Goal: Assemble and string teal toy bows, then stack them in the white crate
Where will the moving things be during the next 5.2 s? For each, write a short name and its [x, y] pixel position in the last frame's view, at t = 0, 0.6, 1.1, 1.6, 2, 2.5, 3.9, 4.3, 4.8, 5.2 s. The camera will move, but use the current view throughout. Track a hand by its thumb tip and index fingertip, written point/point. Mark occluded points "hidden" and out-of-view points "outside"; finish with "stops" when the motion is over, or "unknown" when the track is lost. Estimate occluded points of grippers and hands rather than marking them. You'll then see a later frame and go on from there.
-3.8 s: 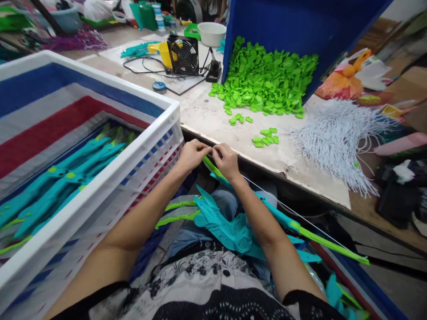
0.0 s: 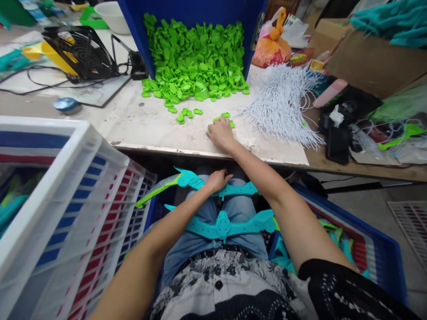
small green plastic cap: hidden [244, 148] [227, 183] [224, 185] [223, 185] hidden hidden hidden hidden hidden
small green plastic cap: hidden hidden hidden hidden [217, 135] [215, 134] [232, 190] [230, 193] [229, 184] [229, 187]
left hand: [233, 176]/[228, 176] [225, 187]/[220, 173] [226, 173]/[222, 180] [229, 179]/[224, 182] [226, 180]/[224, 180] [221, 194]/[225, 177] [236, 183]/[231, 188] [234, 189]/[227, 186] [225, 191]/[237, 186] [228, 236]/[229, 214]
right hand: [207, 131]/[210, 129] [241, 146]/[247, 140] [230, 183]/[228, 180] [225, 189]/[223, 186] [222, 189]/[223, 174] [214, 135]/[215, 134] [232, 197]/[229, 191] [227, 195]/[233, 178] [233, 141]/[231, 142] [229, 133]/[229, 137]

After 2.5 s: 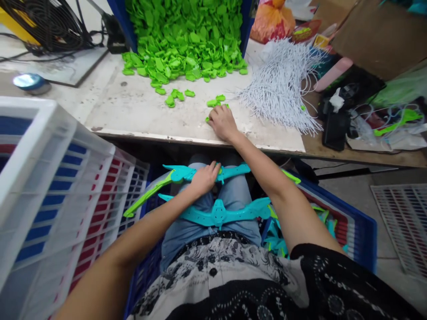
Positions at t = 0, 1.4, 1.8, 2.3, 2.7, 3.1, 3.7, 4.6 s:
small green plastic cap: [208, 119] [227, 178] [225, 181] [224, 171] [224, 176] stops
small green plastic cap: hidden hidden hidden hidden [223, 116] [243, 132] [226, 211] [221, 211]
left hand: [215, 182]/[220, 165] [230, 171]/[225, 176] [229, 177]/[221, 174] [219, 179]/[231, 174] [222, 222]/[223, 202] [225, 213]/[225, 193] [225, 202]/[225, 201] [222, 205]/[219, 196]
right hand: [207, 119]/[208, 119] [226, 184]/[224, 178] [222, 183]/[227, 166] [228, 126]/[225, 128] [223, 118]/[224, 122] [238, 125]/[238, 121] [226, 218]/[222, 210] [219, 214]/[221, 202]

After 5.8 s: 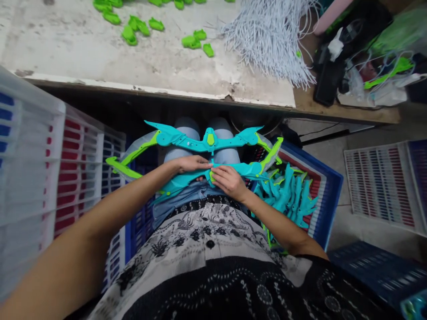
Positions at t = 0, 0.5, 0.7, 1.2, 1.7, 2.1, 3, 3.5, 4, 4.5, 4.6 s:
teal toy bow with green tips: [210, 175] [211, 171] [212, 174] [200, 167] [198, 165] [197, 167] [200, 167] [202, 167] [197, 169] [201, 178] [201, 177]
small green plastic cap: [212, 176] [211, 180] [213, 180] [200, 165] [198, 163] [198, 166] [199, 166] [201, 165] [195, 168] hidden hidden
white bow string: hidden hidden hidden hidden [282, 140] [273, 142] [267, 144] [208, 186] [227, 185] stops
white bow string: hidden hidden hidden hidden hidden hidden hidden hidden [308, 64] [303, 119] [296, 125]
left hand: [214, 167]/[211, 174] [214, 175]/[207, 172] [215, 181]/[213, 172] [203, 176]/[212, 165] [223, 182]/[226, 175] [264, 178]/[264, 179] [276, 180]/[275, 183] unknown
right hand: [214, 183]/[210, 178] [209, 181]/[212, 162] [212, 185]/[212, 167] [290, 78]/[290, 77] [284, 176]/[284, 178] [282, 178]/[279, 178] [277, 178]/[276, 176] [276, 180]/[286, 167] [311, 80]/[304, 78] [293, 154]/[291, 154] [288, 164]/[285, 165]

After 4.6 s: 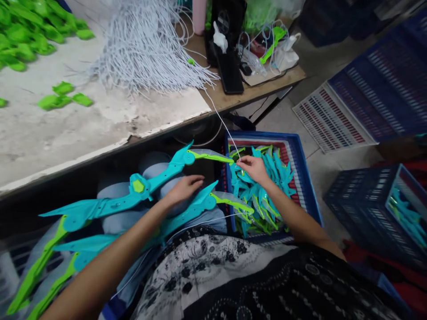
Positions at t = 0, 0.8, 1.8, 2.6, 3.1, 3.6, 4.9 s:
teal toy bow with green tips: [138, 188] [138, 188] [137, 188] [144, 187] [146, 186] [126, 202] [92, 242]
white bow string: [223, 124] [218, 126] [168, 214] [80, 235] [80, 234] [75, 240] [35, 274]
left hand: [203, 183]/[206, 180] [224, 169]/[223, 172] [69, 268]/[90, 257] outside outside outside outside
right hand: [237, 164]/[237, 164] [228, 167]/[229, 164] [111, 210]/[91, 207] [118, 204]/[105, 200] [120, 202]/[109, 198] [117, 208]/[109, 202] outside

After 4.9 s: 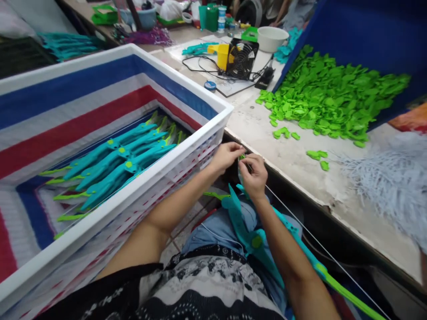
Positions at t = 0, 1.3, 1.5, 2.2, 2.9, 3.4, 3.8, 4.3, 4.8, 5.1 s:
teal toy bow with green tips: [290, 233] [284, 225] [284, 227] [293, 245] [282, 236] stops
teal toy bow with green tips: [256, 242] [256, 242] [256, 242] [259, 246] [255, 258] [259, 271] [259, 270] [258, 282] [249, 279] [239, 267]
white bow string: [234, 244] [234, 244] [234, 244] [233, 256] [232, 271] [220, 256] [221, 256] [222, 257] [234, 271] [232, 249]
white bow string: [320, 244] [336, 256] [335, 256] [310, 254] [285, 275] [285, 275] [285, 275] [285, 275] hidden hidden
left hand: [246, 149]/[244, 152] [249, 159]/[248, 160] [251, 158]/[250, 161] [208, 201]/[206, 198] [201, 213]/[203, 207] [201, 197]/[199, 199] [201, 195]/[199, 196] [202, 198]/[202, 190] [204, 204]/[202, 200] [211, 198]/[217, 198]
right hand: [241, 163]/[240, 164] [250, 156]/[248, 159] [252, 157]/[250, 160] [240, 179]/[235, 174] [209, 212]/[206, 199] [211, 215]/[209, 200] [211, 216]/[209, 201] [207, 217]/[205, 200] [212, 188]/[213, 193] [238, 164]/[239, 166]

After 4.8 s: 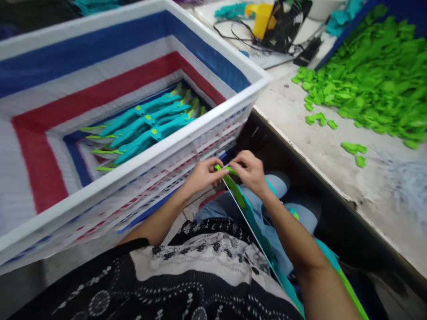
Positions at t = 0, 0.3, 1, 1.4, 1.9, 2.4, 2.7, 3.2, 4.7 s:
teal toy bow with green tips: [294, 219] [294, 219] [294, 219] [294, 219] [294, 219] [304, 226] [287, 221] [286, 214] [240, 44]
teal toy bow with green tips: [262, 242] [251, 232] [262, 231] [269, 234] [271, 237] [282, 239] [281, 242] [274, 241] [213, 24]
small green plastic cap: hidden hidden hidden hidden hidden hidden [283, 241] [277, 240] [213, 22]
white bow string: [250, 231] [248, 215] [259, 230] [269, 239] [264, 235] [262, 225] [248, 228] [241, 231] outside
white bow string: hidden hidden hidden hidden hidden [312, 234] [275, 229] [323, 209] hidden
left hand: [227, 171]/[224, 168] [234, 166]/[240, 168] [230, 150]/[228, 153] [233, 147]/[230, 150] [240, 156]/[237, 157] [233, 163]/[238, 155] [238, 215]/[248, 223] [256, 222]/[271, 225] [205, 49]/[209, 3]
right hand: [236, 158]/[236, 163] [268, 137]/[268, 139] [231, 151]/[228, 151] [234, 151]/[230, 147] [242, 153]/[240, 157] [272, 176]/[272, 171] [281, 218]/[283, 202] [293, 212]/[286, 203] unknown

